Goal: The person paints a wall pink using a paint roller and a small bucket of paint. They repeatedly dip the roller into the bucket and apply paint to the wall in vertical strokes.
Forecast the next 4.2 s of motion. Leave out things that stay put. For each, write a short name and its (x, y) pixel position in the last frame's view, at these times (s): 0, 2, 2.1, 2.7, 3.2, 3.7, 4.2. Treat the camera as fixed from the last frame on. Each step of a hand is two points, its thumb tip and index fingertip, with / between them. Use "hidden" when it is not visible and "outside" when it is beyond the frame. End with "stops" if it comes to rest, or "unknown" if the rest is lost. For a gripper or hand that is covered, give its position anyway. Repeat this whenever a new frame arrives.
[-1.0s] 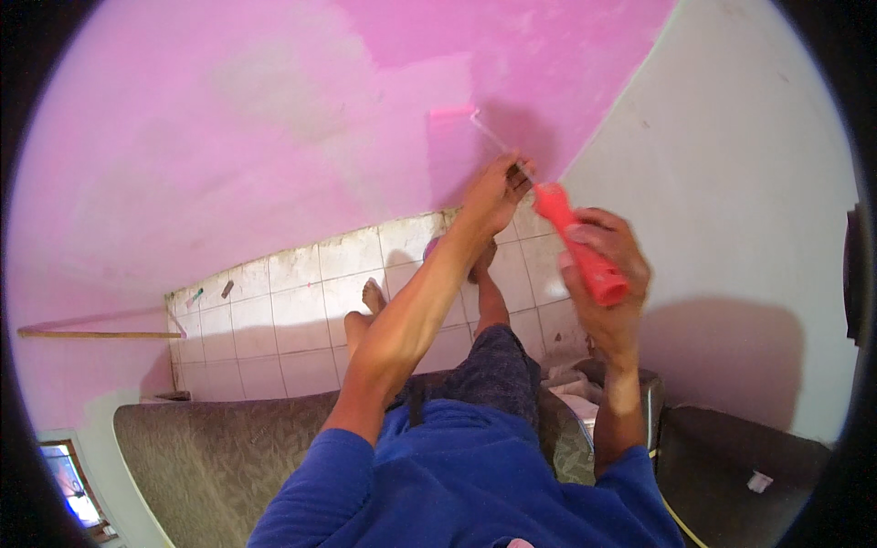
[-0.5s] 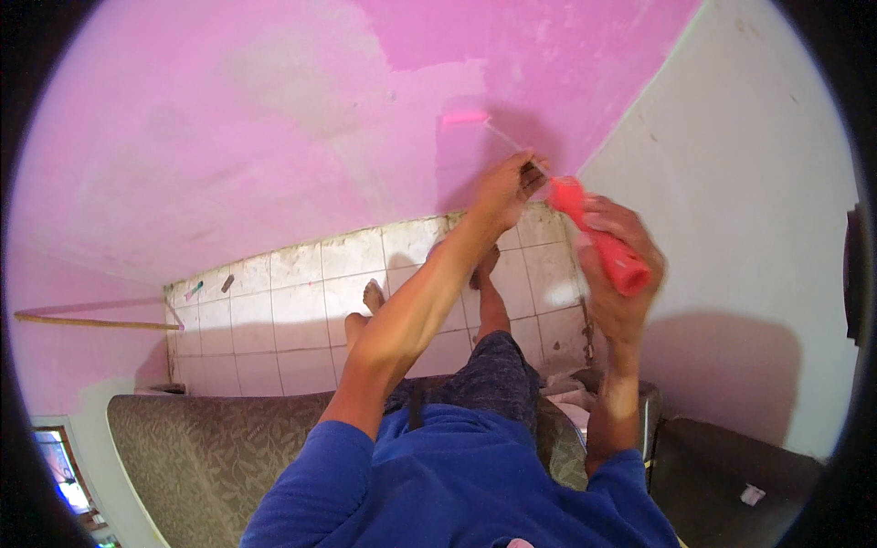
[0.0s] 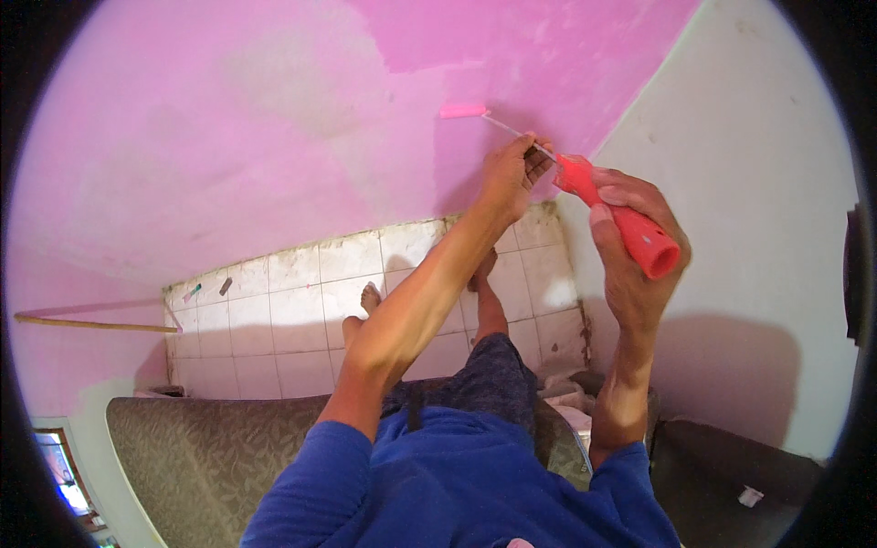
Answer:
small paint roller with red handle: (569, 169) (675, 184) (652, 182) (676, 174) (638, 167) (790, 218) (675, 199)
left hand: (528, 131)/(542, 137) (613, 121)/(624, 132) (599, 130)/(609, 139) (615, 118)/(624, 127) (593, 135)/(603, 144) (715, 91)/(722, 108) (598, 127)/(611, 139)
right hand: (608, 213)/(615, 195) (729, 263)/(739, 243) (693, 239)/(709, 224) (727, 231)/(733, 211) (674, 197)/(684, 191) (817, 349)/(830, 326) (736, 279)/(745, 264)

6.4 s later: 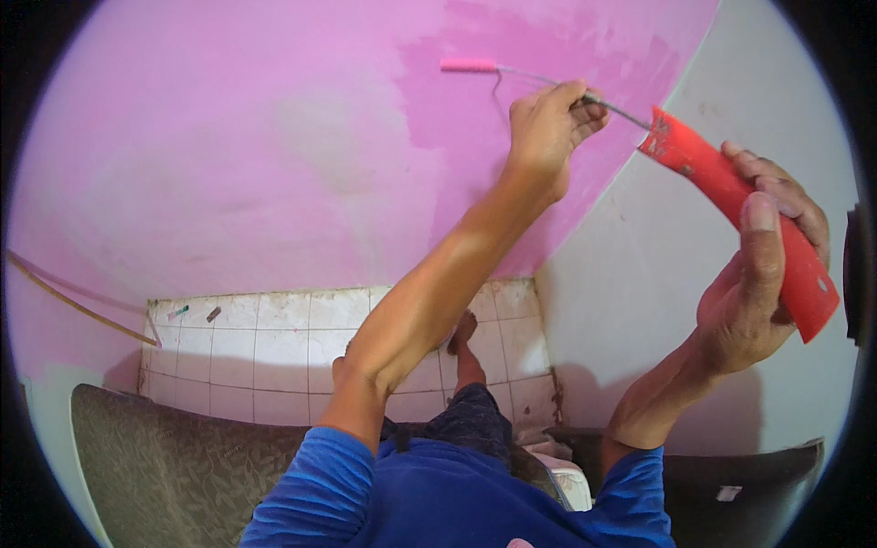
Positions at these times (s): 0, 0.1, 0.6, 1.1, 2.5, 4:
small paint roller with red handle: (663, 137) (688, 118) (688, 200) (731, 173) (515, 236) (472, 258)
left hand: (579, 81)/(589, 87) (590, 51)/(602, 58) (599, 117)/(607, 127) (648, 87)/(653, 101) (476, 198)/(485, 197) (455, 234)/(463, 235)
right hand: (759, 207)/(763, 176) (792, 217)/(793, 183) (771, 291)/(773, 266) (805, 267)/(799, 225) (533, 268)/(546, 260) (475, 272)/(480, 263)

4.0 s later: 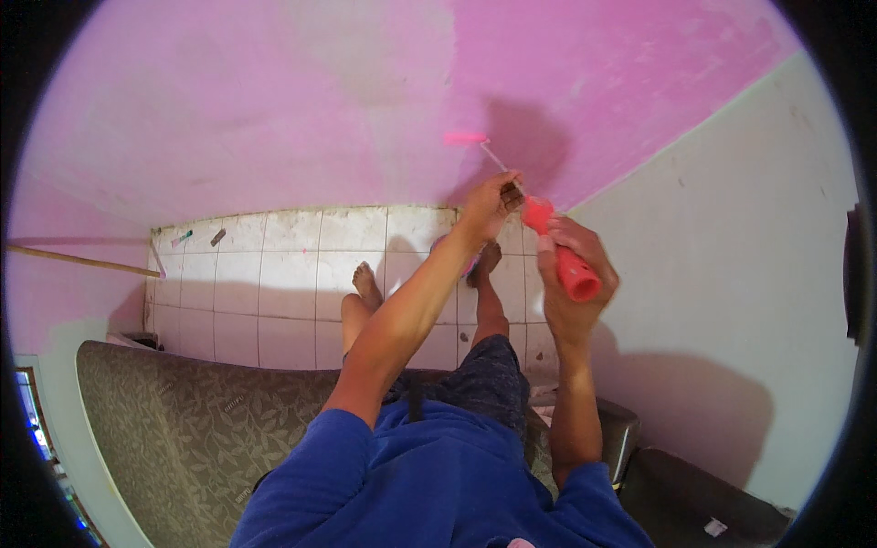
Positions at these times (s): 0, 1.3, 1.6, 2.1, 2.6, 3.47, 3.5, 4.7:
small paint roller with red handle: (534, 211) (526, 294) (489, 346) (492, 308) (471, 267) (459, 263) (458, 262) (505, 356)
left hand: (509, 171)/(518, 174) (500, 236)/(508, 238) (470, 289)/(476, 289) (328, 338)/(315, 319) (274, 427)/(250, 409) (273, 435)/(250, 415) (273, 435)/(250, 415) (278, 421)/(256, 407)
right hand: (547, 241)/(558, 232) (554, 374)/(563, 337) (503, 385)/(491, 369) (490, 332)/(486, 341) (463, 287)/(465, 292) (452, 280)/(453, 282) (452, 279)/(453, 281) (505, 383)/(507, 381)

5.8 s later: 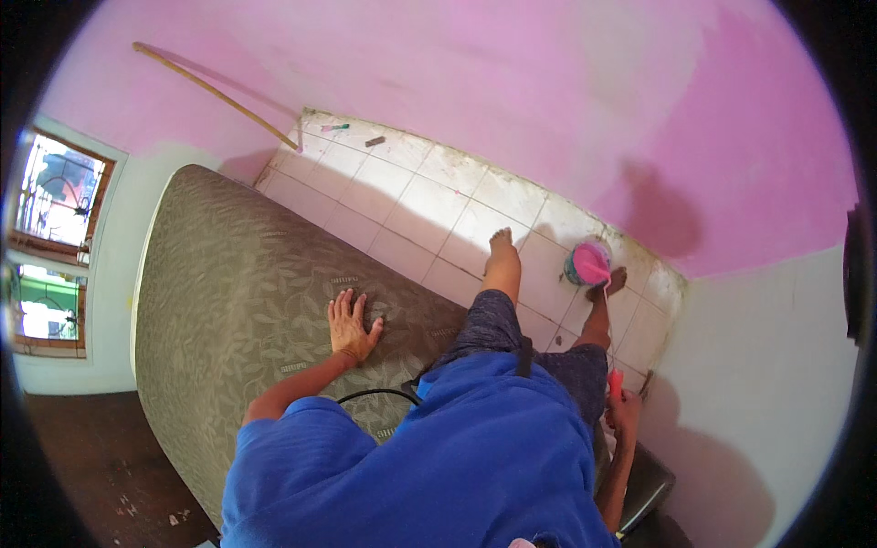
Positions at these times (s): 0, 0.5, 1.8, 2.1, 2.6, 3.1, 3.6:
small paint roller with red handle: (615, 375) (611, 361) (600, 331) (599, 334) (605, 347) (620, 348) (624, 252)
right hand: (612, 396)/(611, 398) (606, 385)/(610, 385) (595, 346)/(599, 347) (594, 351)/(598, 353) (598, 365)/(601, 366) (602, 379)/(620, 366) (602, 285)/(623, 275)

